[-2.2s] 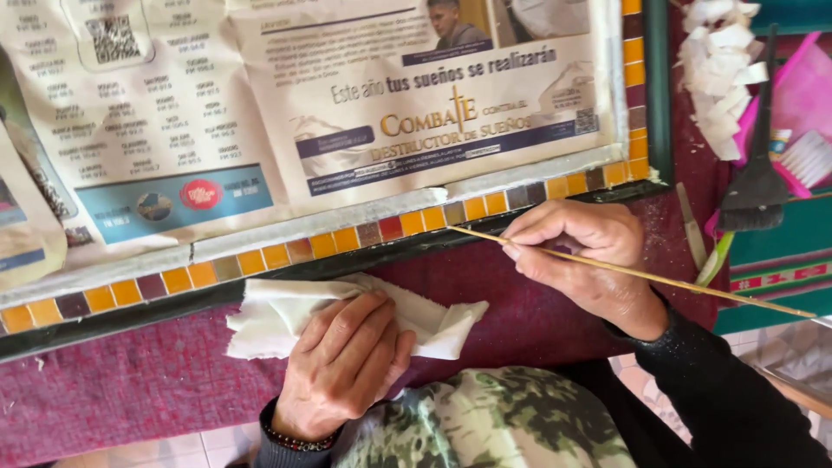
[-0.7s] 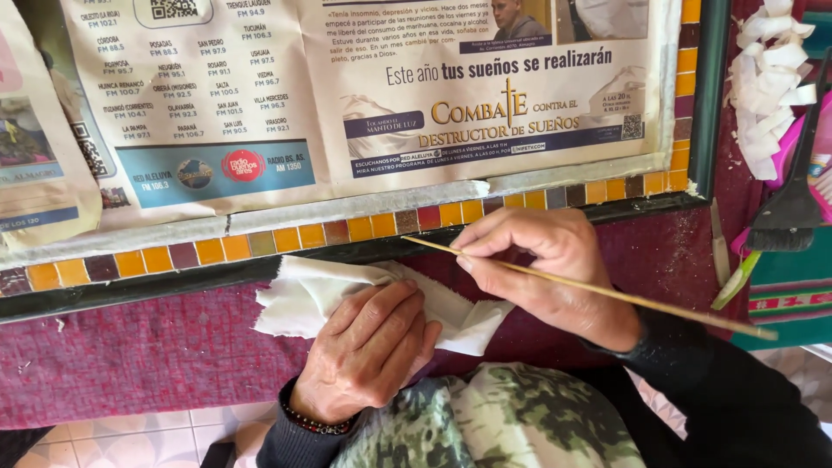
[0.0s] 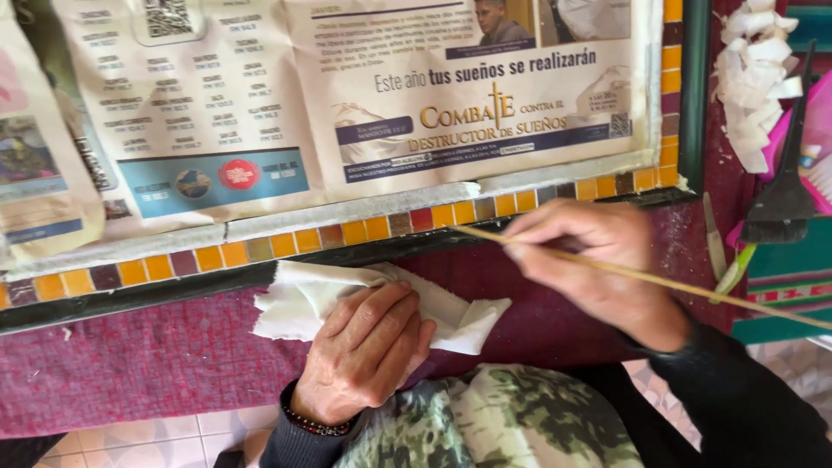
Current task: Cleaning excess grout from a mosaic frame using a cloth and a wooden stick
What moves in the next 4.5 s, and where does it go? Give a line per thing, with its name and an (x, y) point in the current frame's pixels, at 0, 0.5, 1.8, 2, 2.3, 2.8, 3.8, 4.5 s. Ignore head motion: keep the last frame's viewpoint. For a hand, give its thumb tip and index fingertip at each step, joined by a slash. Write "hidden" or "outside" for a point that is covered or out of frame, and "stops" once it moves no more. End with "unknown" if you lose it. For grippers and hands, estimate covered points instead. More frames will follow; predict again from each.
white cloth: (381, 302) (385, 298) (477, 392) (462, 384) (448, 323) (419, 270) (396, 266) (391, 275)
thin wooden stick: (643, 277) (607, 290) (690, 247) stops
left hand: (434, 320)/(417, 315) (434, 321)/(419, 316) outside (518, 460)/outside (534, 367)/(528, 320) (430, 329)/(456, 302) (423, 337)/(435, 314) (422, 336)/(435, 313)
right hand: (510, 253)/(518, 250) (484, 266)/(491, 261) outside/(560, 353) (551, 426)/(541, 390) (586, 350)/(557, 356) (425, 253)/(402, 232) (429, 254)/(377, 240) (397, 249)/(373, 245)

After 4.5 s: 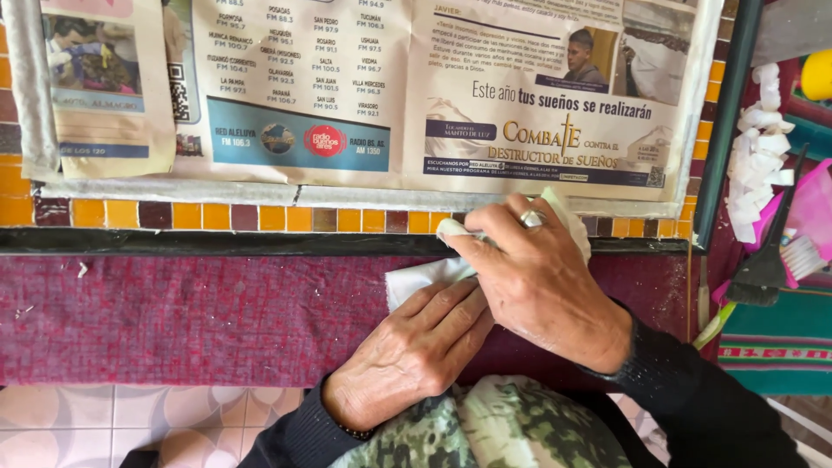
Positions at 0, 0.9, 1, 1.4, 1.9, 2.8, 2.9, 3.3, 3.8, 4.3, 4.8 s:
white cloth: (458, 266) (487, 236) (484, 231) (450, 271) (435, 261) (354, 329) (350, 329) (326, 325) (329, 342) (316, 340) (312, 346)
left hand: (476, 331)/(492, 311) (457, 331)/(468, 333) (450, 332)/(453, 340) (471, 335)/(479, 318) (446, 370)/(431, 386) (295, 329)/(299, 365) (305, 341)/(308, 342) (338, 321)/(259, 282) (326, 336)/(268, 275) (309, 328)/(264, 277) (304, 328)/(264, 277)
right hand: (471, 242)/(448, 234) (387, 252)/(355, 225) (358, 252)/(337, 230) (478, 252)/(448, 225) (351, 245)/(308, 229) (401, 261)/(346, 225) (367, 253)/(314, 229) (304, 251)/(261, 233) (222, 245)/(196, 225) (229, 239)/(194, 224) (215, 249)/(178, 230)

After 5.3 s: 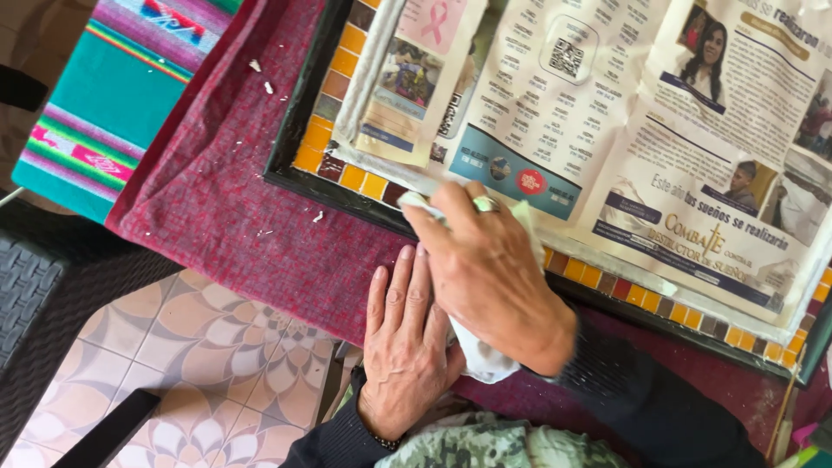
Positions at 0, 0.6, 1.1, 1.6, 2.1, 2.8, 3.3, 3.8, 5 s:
white cloth: (481, 348) (462, 331) (453, 331) (450, 335) (460, 350) (459, 333) (460, 327) (460, 326) (500, 335)
left hand: (455, 325)/(444, 273) (466, 327)/(443, 275) (458, 323)/(441, 276) (459, 327)/(443, 285) (449, 325)/(440, 277) (456, 324)/(440, 275) (459, 322)/(439, 271) (463, 323)/(440, 270) (481, 322)/(458, 287)
right hand: (430, 222)/(409, 199) (401, 217)/(377, 192) (386, 208)/(357, 190) (372, 215)/(352, 188) (395, 230)/(371, 190) (391, 225)/(366, 198) (416, 215)/(387, 201) (416, 199)/(388, 195) (483, 277)/(498, 234)

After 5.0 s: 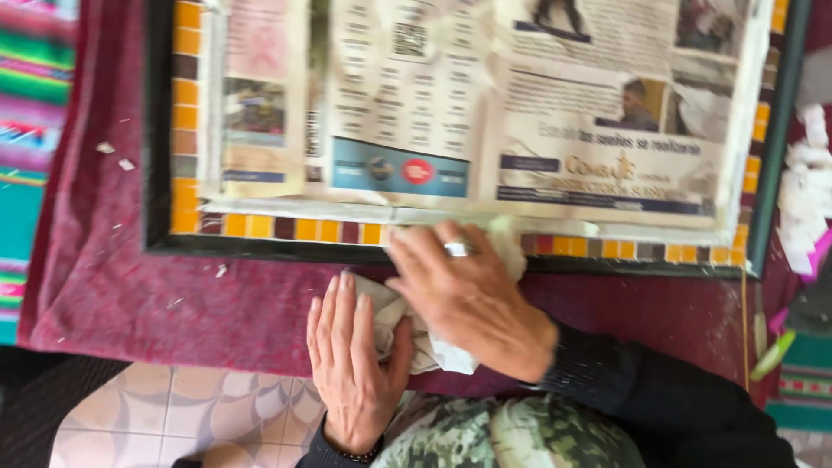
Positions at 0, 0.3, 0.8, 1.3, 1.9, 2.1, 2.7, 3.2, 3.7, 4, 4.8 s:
white cloth: (422, 331) (498, 313) (508, 308) (607, 309) (645, 308) (634, 304) (637, 306) (646, 333) (628, 326) (611, 317) (608, 317)
thin wooden stick: (745, 328) (745, 328) (745, 328) (745, 328) (745, 328) (745, 328) (745, 328) (757, 323) outside outside outside
left hand: (408, 323)/(370, 298) (505, 369)/(506, 328) (518, 370)/(533, 353) (604, 355)/(630, 341) (642, 360)/(665, 349) (655, 362)/(675, 354) (667, 364)/(638, 366) (647, 372)/(683, 345) (638, 363)/(668, 346) (634, 353)/(668, 341) (634, 353)/(669, 337)
right hand: (393, 280)/(390, 236) (555, 284)/(565, 237) (540, 276)/(523, 252) (684, 287)/(704, 248) (712, 295)/(741, 255) (676, 286)/(688, 255) (685, 306)/(671, 283) (740, 334)/(769, 324) outside (761, 265)/(769, 264) (734, 256)/(757, 266)

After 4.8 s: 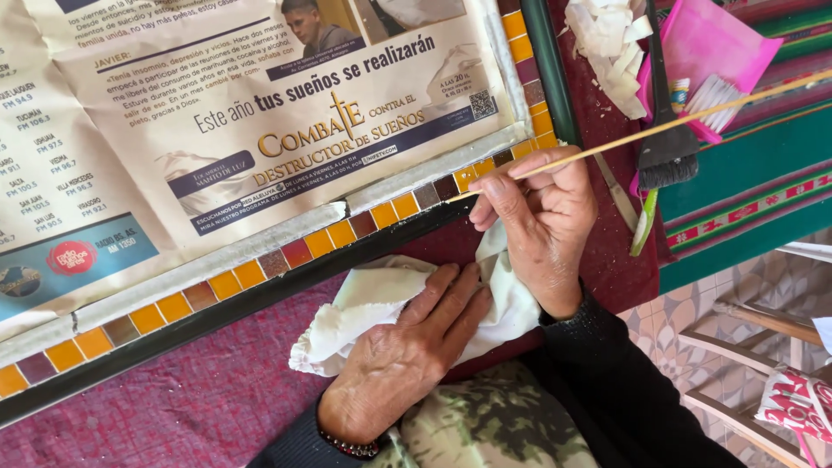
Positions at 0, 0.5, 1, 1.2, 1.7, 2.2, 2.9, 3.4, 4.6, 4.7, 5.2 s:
white cloth: (413, 296) (424, 315) (442, 305) (442, 309) (443, 309) (445, 308) (447, 306) (451, 305) (487, 277) (462, 275) (491, 280)
thin wooden stick: (637, 137) (564, 213) (659, 173) (636, 134) (626, 146) (630, 147) (633, 148) (670, 167) (473, 233) (408, 267) (520, 176)
left hand: (455, 322)/(485, 287) (439, 311)/(424, 279) (414, 304)/(428, 287) (428, 307)/(436, 291) (426, 311)/(436, 292) (428, 313)/(436, 288) (426, 314)/(439, 287) (420, 302)/(437, 282) (506, 353)/(502, 305) (499, 350)/(497, 309) (493, 338)/(493, 298)
right hand: (495, 174)/(522, 175) (437, 294)/(455, 278) (547, 176)/(571, 189) (491, 179)/(511, 180) (476, 180)/(498, 181) (475, 183)/(499, 182) (476, 182)/(499, 182) (548, 152)/(574, 165) (487, 215)/(491, 211) (461, 230)/(441, 204) (558, 189)/(547, 204)

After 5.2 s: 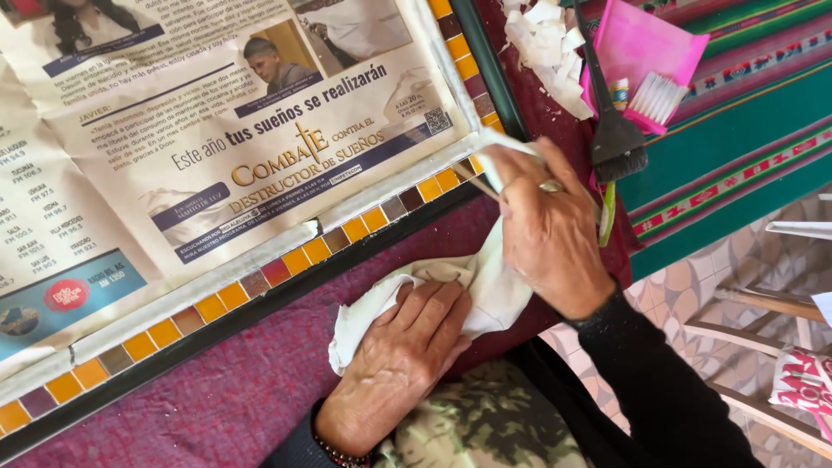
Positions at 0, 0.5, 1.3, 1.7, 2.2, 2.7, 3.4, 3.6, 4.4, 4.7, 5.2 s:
white cloth: (462, 279) (456, 276) (451, 274) (474, 266) (472, 266) (536, 189) (498, 205) (495, 209) (510, 218) (497, 196) (488, 176)
thin wooden stick: (474, 179) (465, 199) (439, 221) (428, 133) (471, 215) (571, 17) hidden hidden hidden hidden hidden
left hand: (470, 335)/(465, 297) (470, 334)/(466, 296) (470, 333)/(468, 296) (462, 316)/(481, 288) (490, 294)/(500, 272) (515, 292)/(536, 258) (463, 316)/(488, 284) (458, 313)/(481, 276) (461, 307)/(477, 280) (461, 309)/(479, 281) (468, 301)/(490, 265)
right hand: (512, 189)/(504, 203) (488, 193)/(482, 155) (483, 213)/(459, 168) (530, 182)/(524, 182) (526, 252)/(529, 249) (544, 65)/(569, 73) (480, 65)/(443, 15) (478, 92)/(444, 33) (500, 97)/(475, 90) (479, 62)/(449, 35) (440, 28)/(432, 35)

